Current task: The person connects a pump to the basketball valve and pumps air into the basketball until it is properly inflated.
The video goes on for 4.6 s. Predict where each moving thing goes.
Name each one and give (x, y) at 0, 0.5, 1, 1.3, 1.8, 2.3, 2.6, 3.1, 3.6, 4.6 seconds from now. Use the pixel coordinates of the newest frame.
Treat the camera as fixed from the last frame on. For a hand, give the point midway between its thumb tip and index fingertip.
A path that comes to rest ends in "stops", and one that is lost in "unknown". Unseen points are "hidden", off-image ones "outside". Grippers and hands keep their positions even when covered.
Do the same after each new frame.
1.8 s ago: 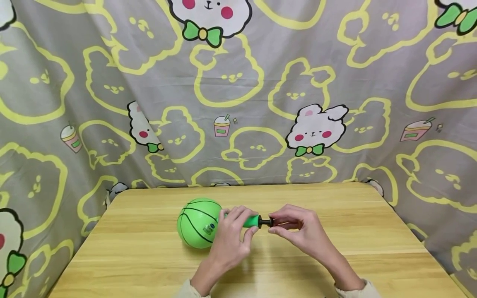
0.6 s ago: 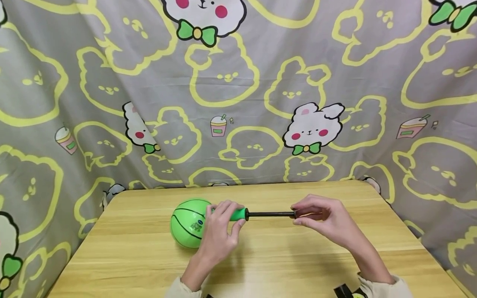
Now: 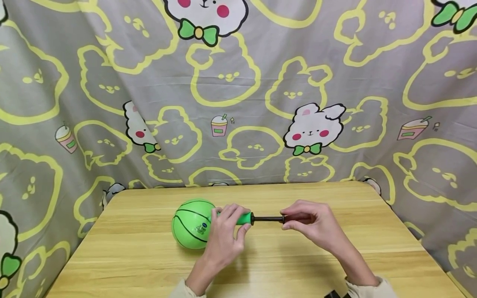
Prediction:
green hand pump with black plunger: (246, 219) (249, 222) (246, 219) (239, 214) (237, 213) (240, 215) (244, 217) (249, 221) (247, 219) (238, 213)
left hand: (251, 220) (256, 224) (251, 221) (244, 216) (241, 214) (245, 217) (249, 220) (254, 224) (252, 222) (243, 215)
right hand: (284, 222) (268, 226) (272, 224) (285, 220) (291, 218) (286, 219) (279, 222) (266, 225) (270, 224) (294, 218)

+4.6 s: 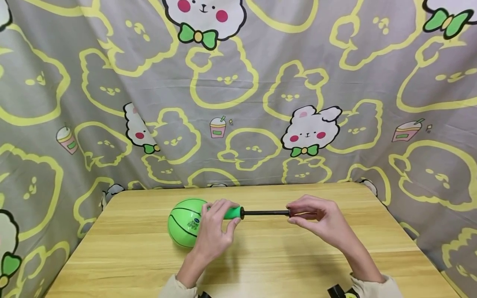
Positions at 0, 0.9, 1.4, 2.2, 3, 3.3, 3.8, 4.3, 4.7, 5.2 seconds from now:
green hand pump with black plunger: (236, 213) (244, 219) (247, 222) (239, 215) (239, 215) (242, 218) (246, 222) (248, 222) (240, 216) (238, 215)
left hand: (241, 215) (249, 221) (253, 224) (244, 217) (244, 218) (247, 219) (253, 224) (254, 224) (245, 218) (242, 217)
right hand: (290, 217) (275, 222) (264, 226) (285, 221) (291, 219) (285, 221) (270, 227) (267, 227) (284, 221) (293, 218)

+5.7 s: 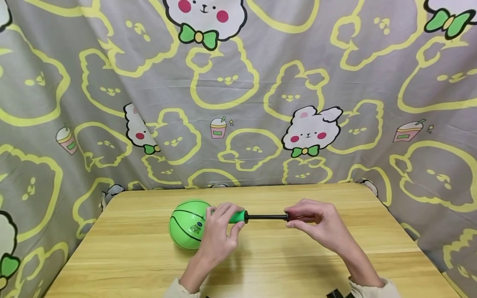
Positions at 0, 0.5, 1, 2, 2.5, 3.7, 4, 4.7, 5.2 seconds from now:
green hand pump with black plunger: (240, 217) (245, 221) (248, 223) (239, 216) (241, 217) (248, 223) (245, 220) (239, 215) (240, 217)
left hand: (245, 219) (252, 223) (255, 227) (243, 218) (245, 219) (255, 226) (250, 222) (244, 218) (246, 219)
right hand: (288, 221) (275, 225) (266, 228) (294, 219) (293, 220) (267, 228) (276, 225) (294, 219) (287, 221)

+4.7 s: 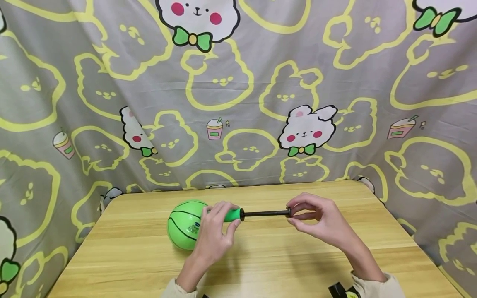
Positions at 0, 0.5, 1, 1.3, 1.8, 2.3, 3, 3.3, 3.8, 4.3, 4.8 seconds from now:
green hand pump with black plunger: (236, 214) (237, 216) (243, 220) (247, 224) (242, 219) (238, 216) (240, 219) (243, 220) (248, 224) (246, 222) (241, 217)
left hand: (241, 218) (243, 219) (249, 223) (254, 226) (248, 221) (242, 218) (246, 221) (249, 223) (255, 227) (252, 224) (245, 220)
right hand: (290, 217) (283, 219) (270, 225) (263, 228) (272, 223) (290, 218) (284, 219) (275, 222) (263, 228) (276, 225) (293, 218)

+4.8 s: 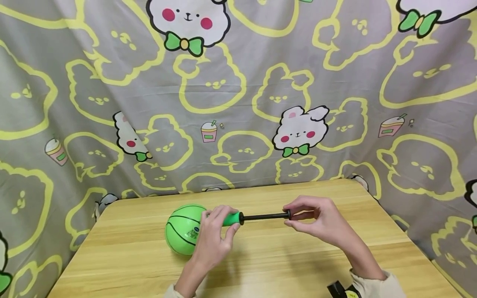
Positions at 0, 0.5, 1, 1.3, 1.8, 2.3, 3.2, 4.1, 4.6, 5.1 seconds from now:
small green basketball: (187, 229) (187, 229) (189, 229) (191, 230) (191, 230) (187, 230) (188, 230) (190, 230) (192, 231) (201, 227)
green hand pump with black plunger: (236, 219) (237, 220) (240, 223) (244, 225) (241, 224) (235, 218) (236, 220) (242, 225) (242, 222) (247, 220)
left hand: (240, 221) (242, 223) (247, 225) (249, 228) (248, 226) (240, 221) (243, 223) (249, 228) (240, 222) (212, 223)
right hand: (287, 218) (283, 219) (267, 225) (257, 229) (264, 227) (287, 219) (277, 221) (257, 229) (261, 223) (263, 222)

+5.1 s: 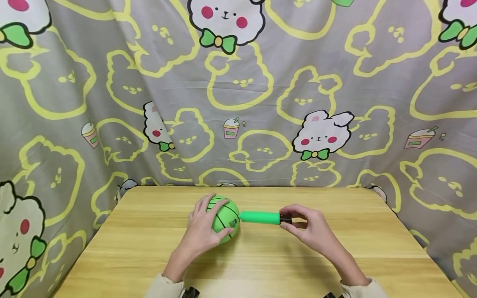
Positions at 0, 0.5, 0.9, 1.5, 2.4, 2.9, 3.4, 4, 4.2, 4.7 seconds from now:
green hand pump with black plunger: (265, 218) (266, 220) (266, 221) (269, 223) (270, 219) (270, 217) (273, 217) stops
right hand: (282, 221) (267, 222) (249, 221) stops

